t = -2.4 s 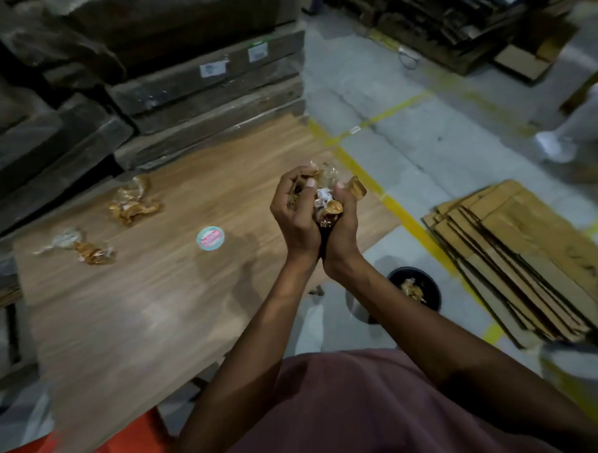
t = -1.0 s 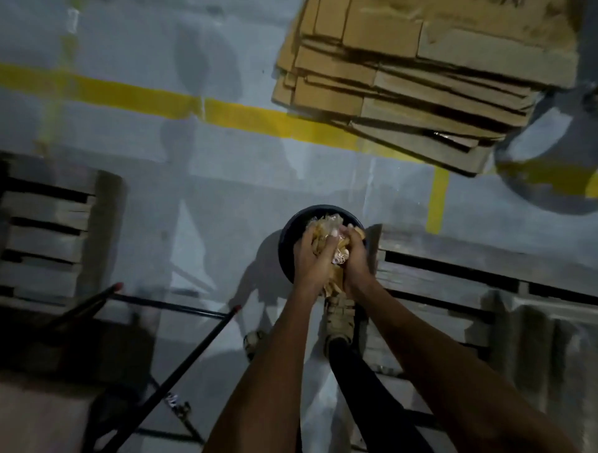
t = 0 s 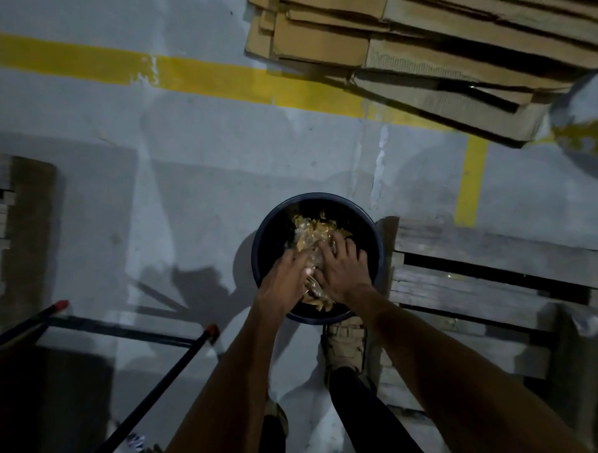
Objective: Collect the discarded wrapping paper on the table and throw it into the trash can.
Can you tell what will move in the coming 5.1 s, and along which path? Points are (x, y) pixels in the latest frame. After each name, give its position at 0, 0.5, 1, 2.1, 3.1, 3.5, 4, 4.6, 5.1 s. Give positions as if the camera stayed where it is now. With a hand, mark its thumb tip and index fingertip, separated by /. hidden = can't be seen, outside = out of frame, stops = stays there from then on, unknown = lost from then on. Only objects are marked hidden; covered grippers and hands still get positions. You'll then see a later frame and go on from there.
bunch of crumpled brown and clear wrappers: (313, 260) (309, 264) (308, 289) stops
left hand: (303, 270)/(309, 250) (280, 282)/(287, 257) (245, 350)/(260, 309) unknown
right hand: (312, 268)/(321, 240) (310, 265)/(319, 227) (358, 290)/(346, 284) unknown

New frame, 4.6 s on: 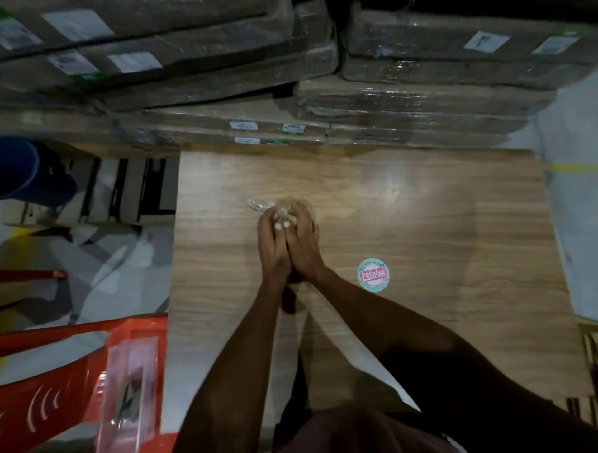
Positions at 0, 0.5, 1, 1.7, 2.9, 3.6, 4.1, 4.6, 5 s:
crumpled brown wrapper: (291, 211) (301, 279) (431, 311) outside (512, 396) (460, 370) (453, 369) stops
crumpled clear and brown wrapper: (276, 210) (300, 287) (426, 329) outside (533, 411) (479, 383) (471, 382) (471, 382) hidden
left hand: (280, 223)/(277, 210) (287, 277)/(299, 266) (443, 329)/(455, 334) outside (560, 417)/(555, 402) (494, 381)/(489, 375) (484, 384)/(476, 381) (544, 425)/(535, 421) outside
right hand: (285, 222)/(291, 207) (311, 284)/(306, 267) (492, 360)/(469, 327) outside (574, 424)/(574, 430) (505, 390)/(502, 387) (501, 401)/(500, 392) (568, 436)/(561, 426) outside

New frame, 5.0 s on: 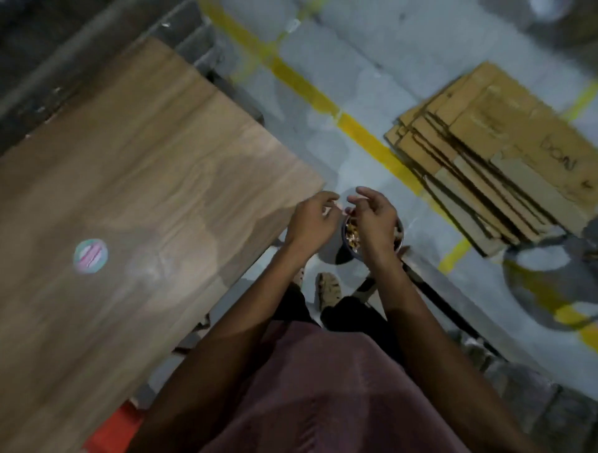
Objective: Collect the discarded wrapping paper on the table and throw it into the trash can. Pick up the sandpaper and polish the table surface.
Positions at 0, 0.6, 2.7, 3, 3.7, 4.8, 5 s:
left hand: (336, 205)/(336, 196) (108, 308)/(110, 292) unknown
right hand: (358, 199)/(354, 191) (140, 260)/(122, 258) outside outside outside outside outside

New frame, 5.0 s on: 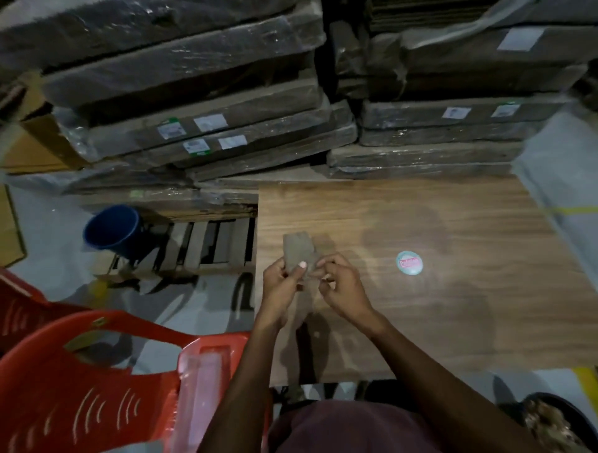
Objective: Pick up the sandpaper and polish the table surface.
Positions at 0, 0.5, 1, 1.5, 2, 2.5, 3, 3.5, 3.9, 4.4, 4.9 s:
gray sandpaper piece: (299, 253) (307, 231) (290, 214) (292, 204) (270, 195) (270, 190) (269, 194) (276, 199) (269, 207) (269, 223) (271, 251)
left hand: (304, 263)/(307, 257) (309, 238)/(298, 233) (297, 223)/(290, 209) (304, 210)/(298, 197) (280, 198)/(273, 192) (279, 190)/(270, 181) (278, 196)/(269, 186) (284, 201)/(275, 190) (278, 210)/(271, 198) (278, 227)/(270, 214) (281, 256)/(272, 242)
right hand: (324, 281)/(313, 273) (311, 240)/(317, 240) (311, 222)/(306, 218) (335, 233)/(332, 226) (333, 237)/(333, 225) (332, 237)/(334, 225) (333, 235)/(335, 225) (334, 235)/(337, 225) (333, 234)/(337, 224) (334, 234)/(336, 226) (344, 283)/(356, 266)

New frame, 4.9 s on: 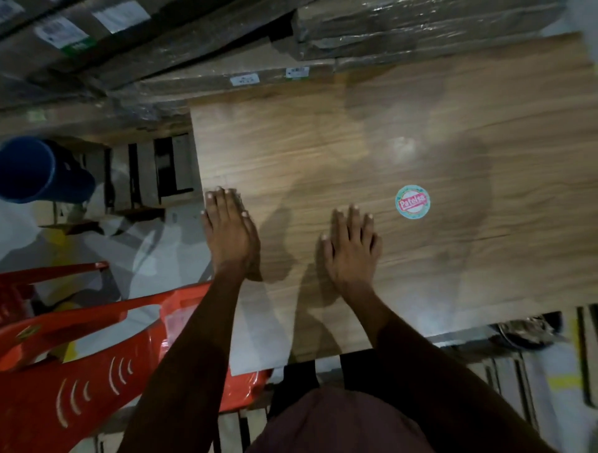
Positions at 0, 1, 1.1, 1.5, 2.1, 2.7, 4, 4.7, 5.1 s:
gray sandpaper piece: (225, 209) (234, 243) (254, 251) (235, 280) (256, 319) (286, 332) (325, 292) (275, 266) (272, 246)
left hand: (240, 215)/(225, 194) (249, 252)/(234, 227) (268, 260)/(255, 235) (249, 287)/(233, 263) (272, 328)/(258, 301) (302, 341)/(289, 315) (255, 305)/(242, 280) (239, 245)/(231, 223) (236, 245)/(225, 222)
right hand: (329, 238)/(343, 213) (331, 249)/(347, 222) (332, 250)/(347, 222) (331, 249)/(346, 223) (341, 297)/(351, 275) (340, 301)/(351, 273) (325, 310)/(322, 274) (265, 287)/(266, 253) (259, 260)/(269, 230)

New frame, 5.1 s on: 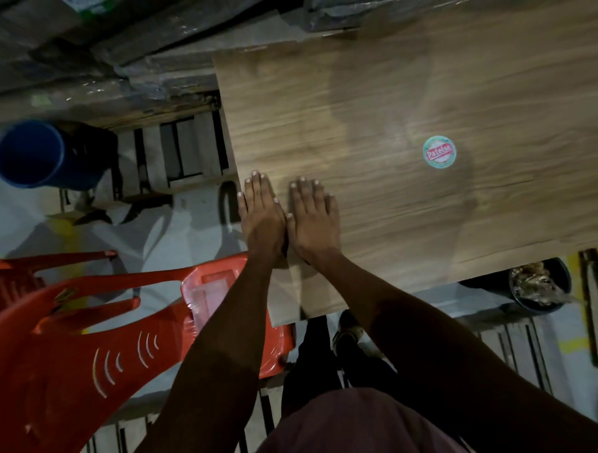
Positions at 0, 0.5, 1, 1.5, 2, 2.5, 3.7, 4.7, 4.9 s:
gray sandpaper piece: (306, 199) (307, 182) (306, 155) (295, 116) (275, 86) (275, 70) (327, 79) (333, 126) (341, 131)
left hand: (270, 200)/(257, 179) (269, 184)/(260, 167) (268, 163)/(264, 158) (268, 131)/(253, 114) (268, 131)/(256, 116) (284, 128)/(270, 115) (297, 129)/(286, 116) (296, 137)/(291, 129) (298, 144)/(289, 124)
right hand: (294, 212)/(301, 184) (297, 194)/(305, 166) (298, 168)/(301, 144) (290, 134)/(290, 107) (272, 103)/(267, 81) (269, 82)/(264, 62) (317, 90)/(321, 68) (325, 141)/(327, 118) (336, 144)/(336, 121)

